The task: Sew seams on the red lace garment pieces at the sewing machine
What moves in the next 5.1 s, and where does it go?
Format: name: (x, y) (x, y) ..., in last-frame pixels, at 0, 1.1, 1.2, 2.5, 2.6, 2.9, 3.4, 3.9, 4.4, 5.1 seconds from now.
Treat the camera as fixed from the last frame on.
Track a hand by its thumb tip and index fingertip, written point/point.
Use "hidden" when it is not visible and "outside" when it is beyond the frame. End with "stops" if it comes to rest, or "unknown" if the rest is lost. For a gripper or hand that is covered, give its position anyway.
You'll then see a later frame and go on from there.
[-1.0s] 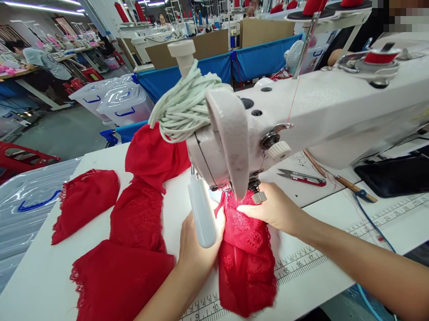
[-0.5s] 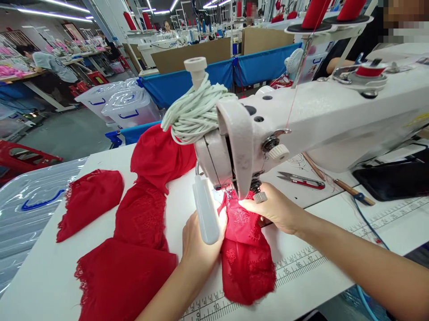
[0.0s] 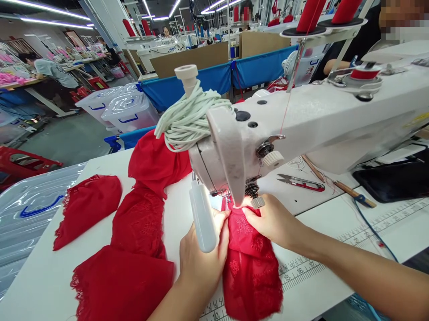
red lace garment piece: (249, 259) (257, 262) (257, 262) (256, 255) (256, 255) (256, 254) (255, 250) (255, 251) (255, 251) (254, 283)
left hand: (223, 223)/(230, 216) (240, 244)/(232, 217) (241, 245)/(233, 216) (244, 241)/(232, 211) (244, 241)/(232, 211) (241, 240)/(230, 212) (242, 240)/(230, 210) (243, 241)/(231, 211) (242, 243)/(231, 212) (243, 252)/(229, 246)

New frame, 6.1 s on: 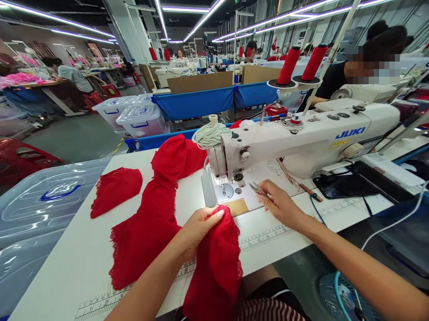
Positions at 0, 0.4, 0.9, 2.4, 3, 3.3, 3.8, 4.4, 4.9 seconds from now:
red lace garment piece: (216, 263) (219, 263) (218, 261) (229, 249) (239, 239) (246, 229) (237, 226) (245, 230) (242, 216)
red-handled thread snips: (262, 192) (237, 208) (229, 209) (270, 180) (274, 194) stops
left hand: (230, 214)/(229, 222) (232, 213)/(236, 213) (233, 216)/(232, 218) (221, 207)/(214, 220) (224, 207)/(219, 216) (225, 208)/(223, 209) (225, 205)/(224, 212) (227, 216)/(224, 207) (229, 212)/(236, 212)
right hand: (259, 195)/(259, 197) (238, 210)/(238, 222) (234, 209)/(244, 223) (272, 187)/(271, 179) (245, 213)/(239, 214) (251, 202)/(241, 205) (241, 212)/(238, 206) (235, 213)/(237, 226) (236, 206)/(232, 206)

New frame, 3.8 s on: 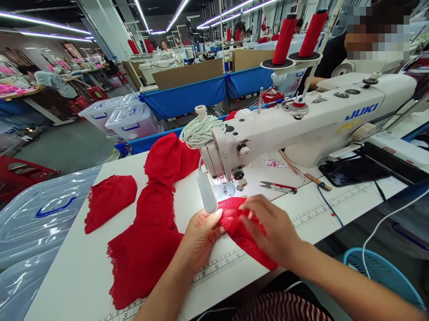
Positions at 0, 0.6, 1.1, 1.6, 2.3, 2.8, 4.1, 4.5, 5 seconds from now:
red lace garment piece: (243, 230) (252, 234) (246, 218) (251, 214) (248, 221) (242, 224) (236, 225) (237, 224) (239, 223)
red-handled thread snips: (279, 187) (279, 187) (279, 187) (279, 187) (279, 187) (279, 187) (247, 233) stops
left hand: (227, 209)/(226, 215) (230, 220)/(226, 210) (231, 216)/(240, 213) (228, 214)/(236, 210) (234, 229)/(238, 229) (223, 220)/(219, 229) (230, 219)/(238, 213) (231, 220)/(239, 217) (231, 219)/(236, 219)
right hand: (246, 214)/(241, 207) (238, 216)/(243, 231) (239, 207)/(234, 207) (244, 213)/(238, 213) (237, 225)/(235, 209) (234, 232)/(234, 216) (244, 217)/(237, 223) stops

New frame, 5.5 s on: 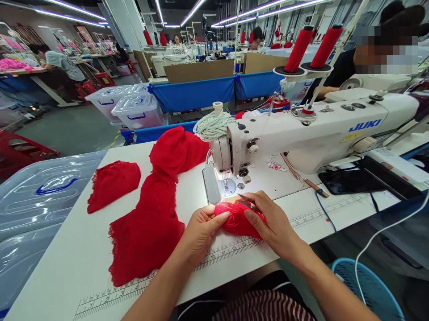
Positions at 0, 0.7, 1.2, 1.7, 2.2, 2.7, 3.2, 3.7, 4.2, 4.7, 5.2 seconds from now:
red lace garment piece: (241, 220) (238, 222) (238, 218) (247, 210) (246, 215) (241, 211) (240, 214) (239, 215) (240, 218) (245, 219) (246, 213)
red-handled thread snips: (250, 205) (237, 212) (251, 214) (239, 224) (244, 218) (240, 215) (238, 213) (239, 211) (248, 204) (267, 208) (252, 216)
left hand: (233, 212)/(238, 207) (232, 213)/(236, 208) (232, 208)/(237, 204) (237, 215)/(237, 214) (234, 213)/(239, 209) (235, 213)/(237, 209) (234, 214)/(236, 210) (234, 212)/(239, 207) (231, 210)/(238, 210) (230, 209)/(231, 223) (234, 211)/(238, 205)
right hand: (243, 211)/(239, 201) (241, 213)/(238, 206) (243, 211)/(238, 209) (245, 212)/(240, 218) (240, 213)/(236, 214) (246, 218)/(242, 208) (244, 215)/(241, 207) (246, 214)/(242, 206) (250, 208)/(244, 202) (251, 199)/(251, 209) (242, 217)/(238, 213)

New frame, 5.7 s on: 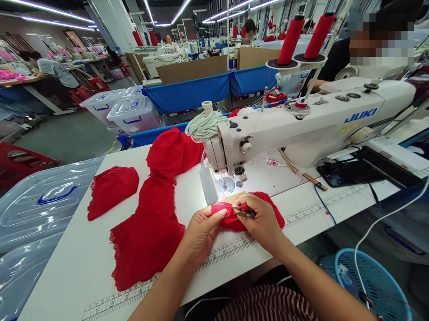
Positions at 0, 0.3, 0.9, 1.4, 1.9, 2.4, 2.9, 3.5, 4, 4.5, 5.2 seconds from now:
red lace garment piece: (240, 215) (239, 216) (248, 209) (247, 253) (124, 265) (213, 249) (221, 233) (227, 221) (228, 218) (228, 220) (235, 235)
red-handled thread snips: (245, 212) (249, 208) (246, 235) (280, 213) (249, 222) (255, 208) (259, 205) (264, 212) (267, 200) (266, 208) (252, 209)
left hand: (229, 210)/(234, 206) (229, 209)/(233, 209) (224, 206)/(234, 210) (225, 262)/(232, 264) (118, 221)/(128, 216) (219, 218)/(219, 215) (216, 206)/(214, 211) (205, 222)/(203, 225) (205, 232)/(209, 232) (206, 233)/(210, 233) (230, 218)/(229, 214)
right hand: (237, 210)/(235, 214) (240, 204)/(241, 212) (253, 225)/(237, 224) (257, 215)/(259, 215) (237, 220)/(234, 222) (236, 213)/(231, 218) (244, 201)/(241, 211) (253, 209)/(255, 211) (252, 201)/(260, 201) (252, 202)/(248, 201) (236, 210)/(236, 216)

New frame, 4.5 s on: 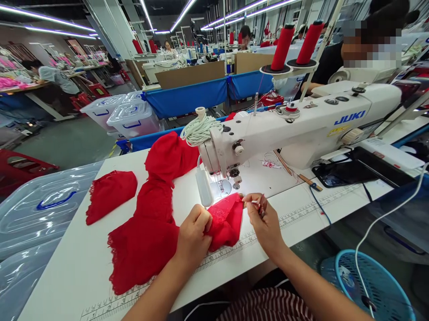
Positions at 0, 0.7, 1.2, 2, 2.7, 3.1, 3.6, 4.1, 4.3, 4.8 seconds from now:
red lace garment piece: (225, 221) (231, 236) (228, 237) (177, 254) (151, 148) (169, 157) stops
red-handled thread snips: (260, 209) (247, 210) (244, 216) (263, 202) (252, 212) (251, 208) (249, 204) (271, 195) (272, 196) (266, 195)
red lace garment piece: (141, 251) (141, 251) (141, 251) (141, 251) (141, 251) (141, 251) (141, 251) (141, 251) (132, 265) outside
left hand: (202, 235)/(206, 235) (226, 219)/(225, 215) (224, 218)/(226, 221) (171, 207)/(176, 219) (139, 114)/(140, 124) (151, 126)/(148, 125) (126, 191)/(130, 189) (115, 244)/(117, 242) (115, 256)/(108, 258) (40, 277)/(30, 286)
right hand: (247, 203)/(244, 203) (231, 211)/(231, 217) (233, 211)/(231, 218) (251, 197)/(256, 209) (242, 209)/(248, 218) unknown

